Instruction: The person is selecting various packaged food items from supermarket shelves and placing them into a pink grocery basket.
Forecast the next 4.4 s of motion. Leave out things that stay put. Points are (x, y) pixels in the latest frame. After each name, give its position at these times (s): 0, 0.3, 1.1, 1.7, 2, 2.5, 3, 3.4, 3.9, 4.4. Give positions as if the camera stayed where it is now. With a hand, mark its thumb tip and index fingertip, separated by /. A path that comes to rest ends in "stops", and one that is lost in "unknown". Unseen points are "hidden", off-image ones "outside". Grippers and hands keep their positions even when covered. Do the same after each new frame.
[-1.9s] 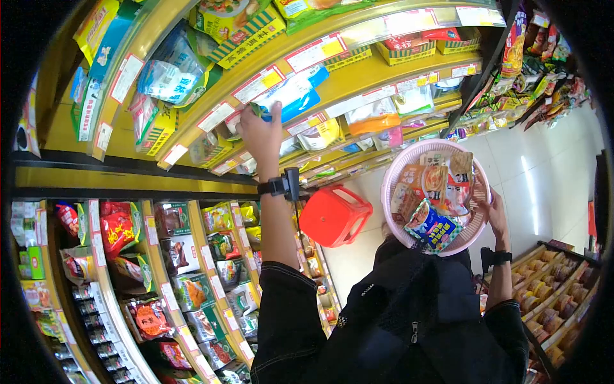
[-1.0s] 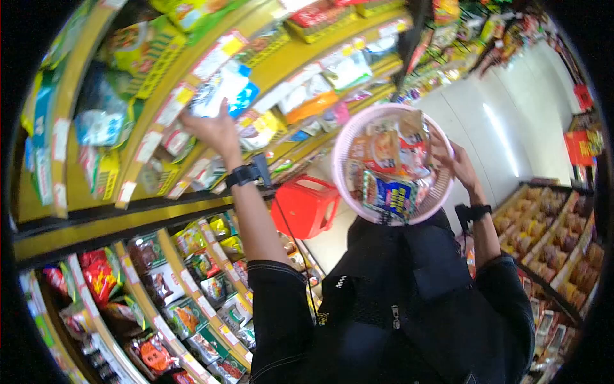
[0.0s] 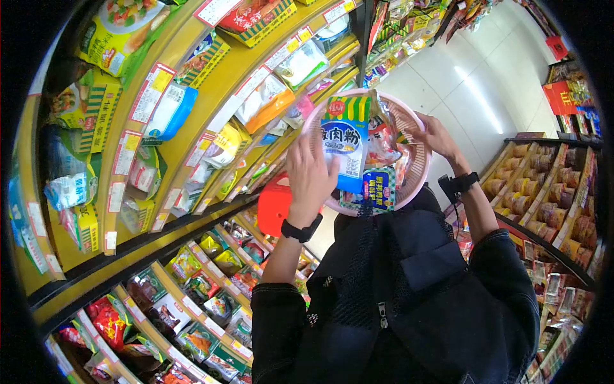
pink and white MSG bag: (143, 174) (143, 174) (143, 174) (143, 174) (143, 174) (142, 184) (143, 195) (173, 201) (254, 162) (387, 151)
left hand: (336, 157)/(320, 133) (361, 167)/(356, 128) (359, 156)/(339, 121) (181, 179)/(174, 175) (146, 175)/(131, 181) (150, 173)/(129, 189) (150, 186)/(131, 197) (178, 195)/(156, 194) (241, 162)/(233, 143) (388, 144)/(371, 121)
right hand: (411, 130)/(405, 114) (408, 129)/(401, 115) (401, 129)/(393, 113) (408, 129)/(394, 111) (408, 127)/(397, 110) (407, 130)/(394, 110) (408, 129)/(395, 109) (408, 130)/(398, 112) stops

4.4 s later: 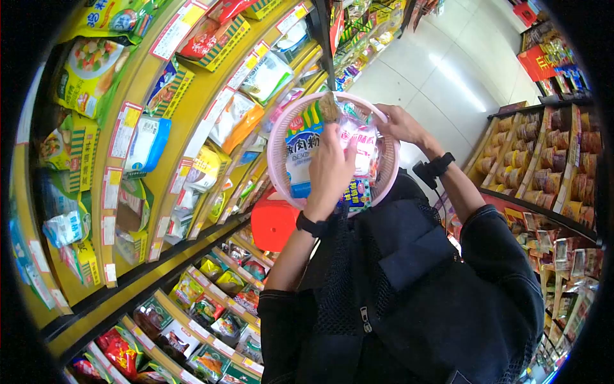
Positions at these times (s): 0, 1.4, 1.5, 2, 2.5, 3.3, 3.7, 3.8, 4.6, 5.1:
pink round plastic basket: (334, 154) (337, 154) (337, 154) (335, 156) (340, 152) (340, 151) (342, 152) stops
blue and white tenderizer powder packet: (307, 149) (310, 149) (309, 150) (306, 150) (310, 144) (307, 144) (321, 150) (324, 154) stops
pink and white MSG bag: (359, 149) (372, 160) (372, 161) (365, 166) (368, 148) (379, 139) (373, 145) (374, 145) (379, 135) (371, 150)
left hand: (358, 142)/(338, 122) (373, 175)/(375, 135) (377, 177)/(380, 136) (367, 135)/(363, 122) (362, 120)/(357, 122) (359, 121)/(350, 125) (357, 120)/(346, 110) (364, 123)/(352, 107) (380, 116)/(379, 107) (369, 130)/(369, 111)
right hand: (377, 124)/(368, 110) (381, 127)/(371, 112) (381, 128)/(371, 112) (378, 128)/(367, 111) (385, 125)/(374, 110) (383, 127)/(376, 114) (387, 128)/(377, 113) (387, 129)/(377, 114) (392, 127)/(383, 117) (390, 130)/(383, 115)

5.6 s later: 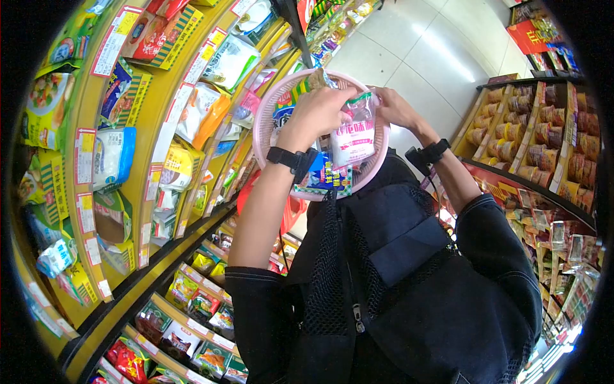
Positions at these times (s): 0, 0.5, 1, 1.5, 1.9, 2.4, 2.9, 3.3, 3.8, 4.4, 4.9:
pink round plastic basket: (321, 134) (321, 133) (320, 134) (321, 133) (310, 144) (310, 153) (308, 169) (307, 187) (307, 194) (309, 201) (311, 196)
blue and white tenderizer powder packet: (292, 123) (291, 122) (291, 125) (296, 127) (282, 145) (288, 157) (295, 169) (299, 184) (299, 190) (303, 198) (304, 195)
pink and white MSG bag: (352, 131) (352, 129) (349, 141) (347, 135) (336, 141) (339, 142) (337, 152) (340, 173) (341, 183) (345, 193) (347, 188)
left hand: (349, 118)/(353, 95) (348, 126)/(362, 107) (346, 146)/(363, 121) (241, 109)/(234, 102) (275, 80)/(274, 78) (277, 95)/(272, 114) (268, 118)/(265, 128) (274, 134)/(265, 143) (276, 143)/(266, 144) (281, 149)/(272, 153) (283, 146)/(276, 149)
right hand: (371, 106)/(360, 92) (371, 106)/(360, 91) (367, 108)/(358, 91) (369, 107)/(361, 91) (353, 109)/(342, 96) (346, 107)/(329, 93) (340, 123)/(322, 107) (348, 129)/(348, 127) (348, 145)/(351, 148) (359, 132)/(354, 141) (359, 146)/(357, 156)

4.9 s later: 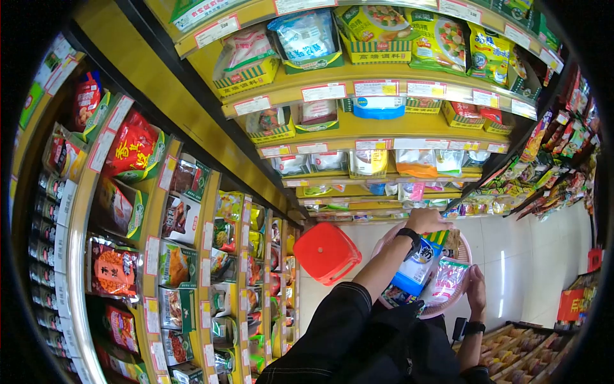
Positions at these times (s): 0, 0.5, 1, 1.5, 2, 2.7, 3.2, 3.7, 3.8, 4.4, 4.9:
pink round plastic basket: (422, 268) (418, 266) (413, 264) (410, 263) (418, 268) (454, 260) (489, 268) (506, 270) (514, 267) (533, 243) (545, 226)
blue and white tenderizer powder packet: (419, 263) (412, 259) (407, 256) (403, 256) (404, 255) (445, 251) (486, 260) (504, 261) (512, 258) (534, 238) (544, 220)
pink and white MSG bag: (447, 281) (441, 276) (437, 272) (435, 271) (436, 272) (470, 270) (501, 279) (514, 282) (519, 283) (541, 260) (552, 240)
left hand: (452, 226)/(435, 225) (444, 222)/(428, 223) (435, 216)/(421, 217) (432, 217)/(419, 214) (436, 217)/(428, 217) (476, 216)/(456, 219) (513, 229)/(495, 231) (529, 235)/(514, 235) (536, 238)/(522, 236) (555, 223)/(546, 219) (558, 207)/(549, 205)
right hand: (474, 265)/(467, 269) (468, 257)/(464, 265) (463, 252)/(459, 259) (461, 250)/(455, 257) (466, 253)/(458, 258) (494, 252)/(488, 257) (518, 263)/(514, 269) (530, 271)/(526, 276) (535, 274)/(530, 278) (549, 261)/(544, 263) (563, 234)/(559, 234)

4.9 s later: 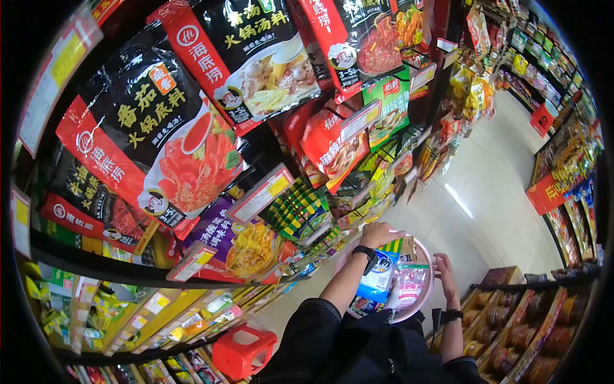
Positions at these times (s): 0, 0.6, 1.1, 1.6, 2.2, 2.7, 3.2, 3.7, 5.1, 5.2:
pink round plastic basket: (387, 277) (420, 252) (424, 262) (422, 256) (404, 277) (397, 277) (406, 270) (412, 266) (414, 262) (415, 261)
blue and white tenderizer powder packet: (380, 273) (411, 251) (414, 266) (416, 254) (399, 277) (382, 280) (393, 268) (399, 263) hidden hidden
pink and white MSG bag: (409, 287) (443, 247) (440, 251) (444, 245) (428, 264) (421, 269) (431, 271) (433, 267) (436, 265) (438, 263)
purple and red fish seasoning pouch: (235, 242) (235, 242) (235, 242) (235, 242) (235, 242) (235, 242) (224, 241) (225, 234) (404, 265) (404, 268)
left hand: (405, 233)/(391, 234) (419, 205)/(404, 214) (413, 219)/(396, 227) (420, 207)/(405, 211) (396, 233)/(381, 234) (308, 245)/(300, 241) (248, 246)/(199, 263) (238, 247)/(205, 260) (387, 266)/(381, 253) (389, 270)/(382, 259)
right hand: (439, 255)/(433, 255) (437, 209)/(433, 212) (429, 216)/(424, 216) (435, 210)/(430, 210) (410, 231)/(399, 225) (410, 236)/(406, 240) (430, 233)/(427, 238) (436, 231)/(432, 236) (432, 229)/(424, 228) (434, 228)/(426, 227)

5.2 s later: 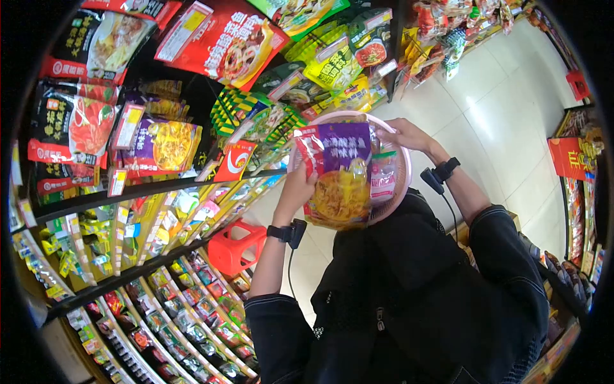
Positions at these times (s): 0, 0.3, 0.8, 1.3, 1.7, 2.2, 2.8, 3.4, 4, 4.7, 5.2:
pink round plastic basket: (351, 168) (365, 161) (420, 144) (469, 122) (498, 92) (511, 79) (511, 84) (511, 82) (505, 88) (505, 88) (511, 87)
purple and red fish seasoning pouch: (336, 175) (355, 171) (413, 150) (467, 118) (495, 89) (510, 77) (514, 87) (517, 90) (511, 95) (511, 96) (523, 108)
left hand: (316, 173)/(311, 160) (323, 130)/(308, 105) (402, 109)/(397, 89) (474, 92)/(470, 74) (498, 70)/(491, 55) (502, 57)/(491, 37) (497, 66)/(480, 52) (499, 67)/(477, 56) (493, 73)/(465, 63) (493, 72)/(465, 64) (478, 50)/(469, 59)
right hand: (378, 132)/(373, 129) (395, 126)/(391, 122) (455, 126)/(447, 123) (500, 128)/(494, 126) (550, 94)/(541, 92) (545, 48)/(540, 46) unknown

